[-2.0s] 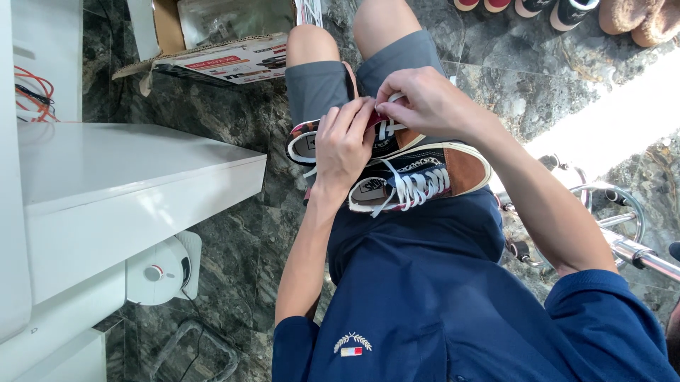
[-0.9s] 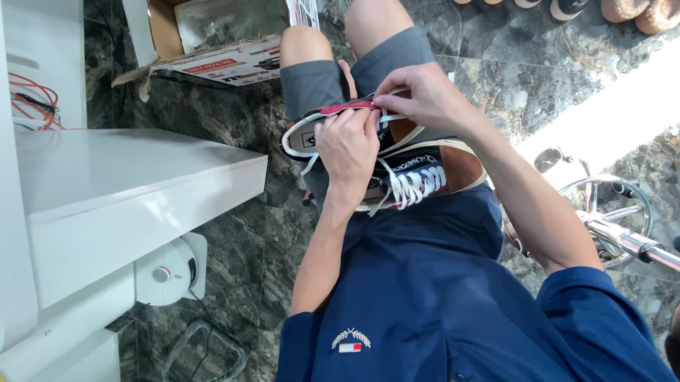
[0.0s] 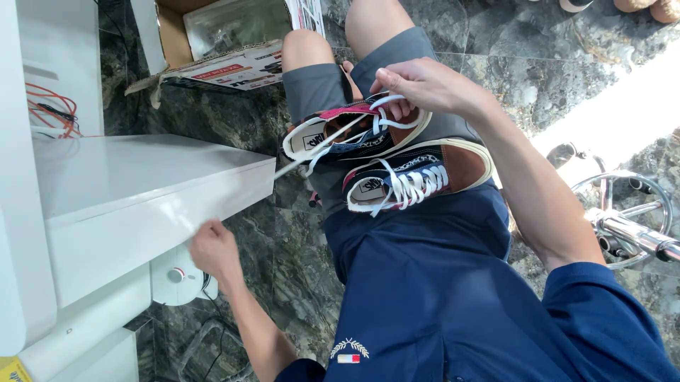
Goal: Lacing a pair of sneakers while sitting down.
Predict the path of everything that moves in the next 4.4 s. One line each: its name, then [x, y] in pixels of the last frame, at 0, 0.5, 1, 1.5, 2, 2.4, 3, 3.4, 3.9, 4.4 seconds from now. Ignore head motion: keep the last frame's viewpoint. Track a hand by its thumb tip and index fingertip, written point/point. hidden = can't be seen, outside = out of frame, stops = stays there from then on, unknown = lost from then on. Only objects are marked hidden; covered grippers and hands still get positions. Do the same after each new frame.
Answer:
white flat shoelace: [356, 124] [327, 151] [347, 142] [415, 95] [394, 124] [387, 119] [381, 116] [380, 119] [381, 117] [371, 133]
left hand: [218, 219]/[219, 221] [241, 249]/[241, 252] [319, 162]/[311, 156] [264, 121]/[260, 116] [380, 150]/[380, 139] [357, 136]/[365, 125] [358, 132]/[361, 129] [359, 136]/[365, 125] [360, 134]/[366, 126] [310, 134]/[314, 126]
right hand: [379, 73]/[374, 92] [383, 85]/[385, 96] [368, 156]/[340, 98] [563, 90]/[557, 65] [399, 149]/[398, 135] [386, 140]/[389, 133] [375, 142]/[381, 135] [374, 142]/[382, 138] [373, 143]/[378, 137] [383, 157]/[377, 124]

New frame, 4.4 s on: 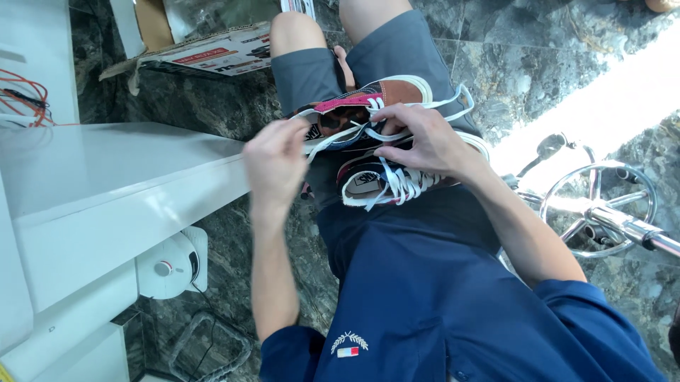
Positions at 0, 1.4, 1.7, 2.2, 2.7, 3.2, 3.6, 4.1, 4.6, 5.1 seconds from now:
sneaker with pink eyelet panel and brown toe: [358, 112] [351, 119] [350, 125] [354, 123] [352, 123] [347, 122] [356, 118] [353, 119] [353, 120] [358, 125]
white flat shoelace: [367, 127] [325, 150] [325, 150] [327, 151] [333, 143] [349, 134] [355, 122] [356, 128] [364, 139] [377, 167]
left hand: [304, 129]/[309, 121] [235, 212]/[234, 212] [238, 209]/[235, 209] [226, 257]/[223, 257] [172, 216]/[169, 213] [323, 141]/[321, 136] [322, 122]/[321, 118] [322, 130]/[318, 128] [338, 137]/[333, 140] [355, 148]/[348, 143]
right hand: [380, 154]/[374, 119] [381, 147]/[379, 121] [386, 139]/[385, 87] [389, 132]/[390, 91] [401, 91]/[401, 64] [398, 103]/[387, 100] [387, 120]/[385, 102] [374, 134]/[365, 112] [379, 159]/[375, 149] [407, 228]/[401, 216]

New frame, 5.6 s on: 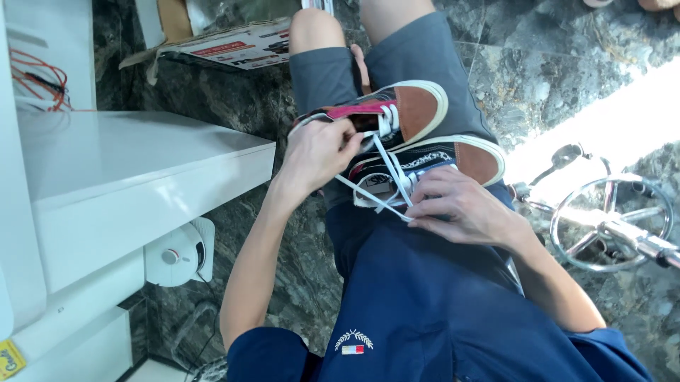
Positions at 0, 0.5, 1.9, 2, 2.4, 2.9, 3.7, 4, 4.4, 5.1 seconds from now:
sneaker with pink eyelet panel and brown toe: [370, 120] [365, 121] [365, 121] [365, 121] [365, 121] [370, 127] [366, 127] [368, 122] [365, 125] [360, 131]
white flat shoelace: [388, 161] [374, 130] [381, 107] [382, 108] [393, 101] [383, 125] [382, 126] [382, 120] [376, 111] [361, 122]
left hand: [360, 136]/[351, 141] [220, 143]/[241, 161] [334, 8]/[337, 10] [344, 6]/[343, 11] [360, 84]/[373, 51] [362, 128]/[363, 126] [371, 125]/[364, 118] [368, 115]/[361, 115] [279, 155]/[281, 152] [248, 222]/[245, 228]
right hand: [413, 228]/[410, 217] [400, 235]/[400, 223] unknown

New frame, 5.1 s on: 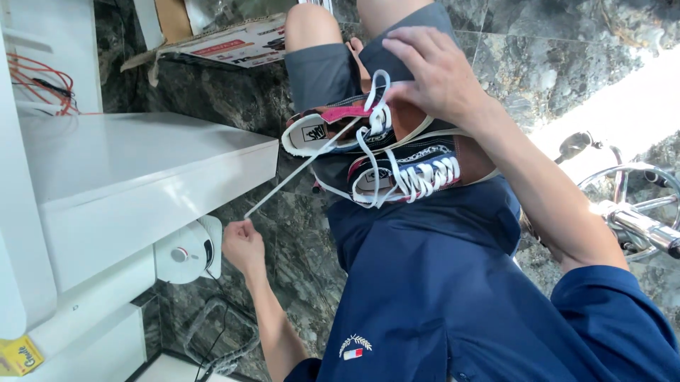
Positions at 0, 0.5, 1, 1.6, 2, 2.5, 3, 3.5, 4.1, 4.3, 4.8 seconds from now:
white flat shoelace: [359, 119] [350, 127] [365, 137] [394, 181] [416, 130] [414, 130] [412, 130] [376, 128] stops
left hand: [249, 222]/[246, 228] [248, 254]/[248, 261] [261, 218]/[257, 217] [347, 132]/[337, 127] [288, 129]/[283, 144] [302, 137]/[296, 135] [344, 128]/[341, 121] [345, 123]/[346, 111] [351, 123]/[348, 113] [351, 124]/[348, 114] [346, 123]/[347, 114]
right hand: [384, 95]/[387, 42] [390, 75]/[393, 61] [357, 176]/[371, 165] [430, 258]/[428, 247] outside/[666, 130] unknown

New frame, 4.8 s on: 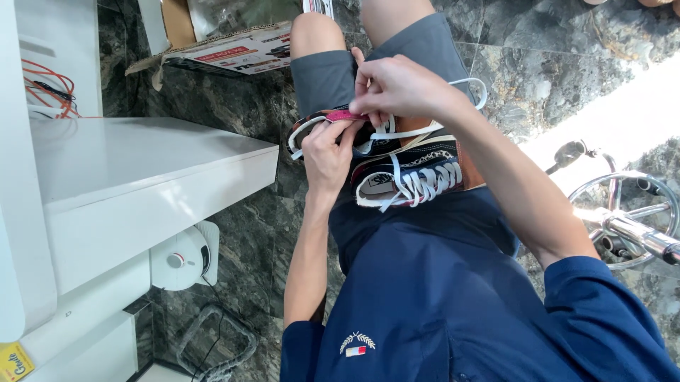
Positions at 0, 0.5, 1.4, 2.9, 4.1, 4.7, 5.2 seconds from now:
white flat shoelace: [387, 131] [359, 121] [341, 130] [319, 142] [325, 159] [463, 161] [409, 105]
left hand: [353, 125]/[355, 116] [247, 208]/[246, 206] [286, 141]/[278, 129] [291, 156]/[279, 159] [323, 215]/[343, 231] [370, 253]/[373, 253] [391, 198]/[390, 188]
right hand: [353, 104]/[364, 101] [408, 50]/[394, 78] [404, 64]/[395, 78] [360, 141]/[349, 133] [312, 133]/[298, 117] [549, 166]/[545, 166] [401, 202]/[383, 172]

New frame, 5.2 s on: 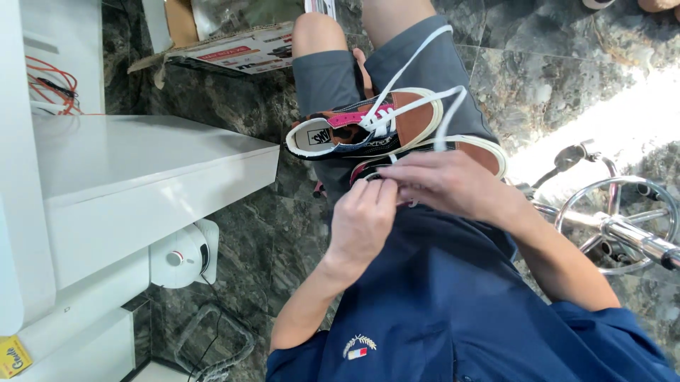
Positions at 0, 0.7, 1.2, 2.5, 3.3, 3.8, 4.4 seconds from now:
sneaker with pink eyelet panel and brown toe: [364, 125] [374, 118] [374, 115] [366, 134] [374, 126] [367, 125] [363, 129]
white flat shoelace: [414, 104] [406, 104] [404, 104] [372, 124] [381, 125] [358, 129] [355, 138]
left hand: [394, 198]/[393, 187] [365, 150]/[368, 133] [362, 137]/[365, 127] [317, 137]/[318, 133] [327, 131]/[330, 126] [216, 197]/[215, 194] [214, 224]/[212, 221]
right hand: [405, 202]/[387, 171] [386, 159]/[390, 151] [375, 143]/[384, 138] [439, 73]/[426, 74] [429, 73]/[420, 94] [399, 91]/[397, 100] [377, 135]/[384, 119]

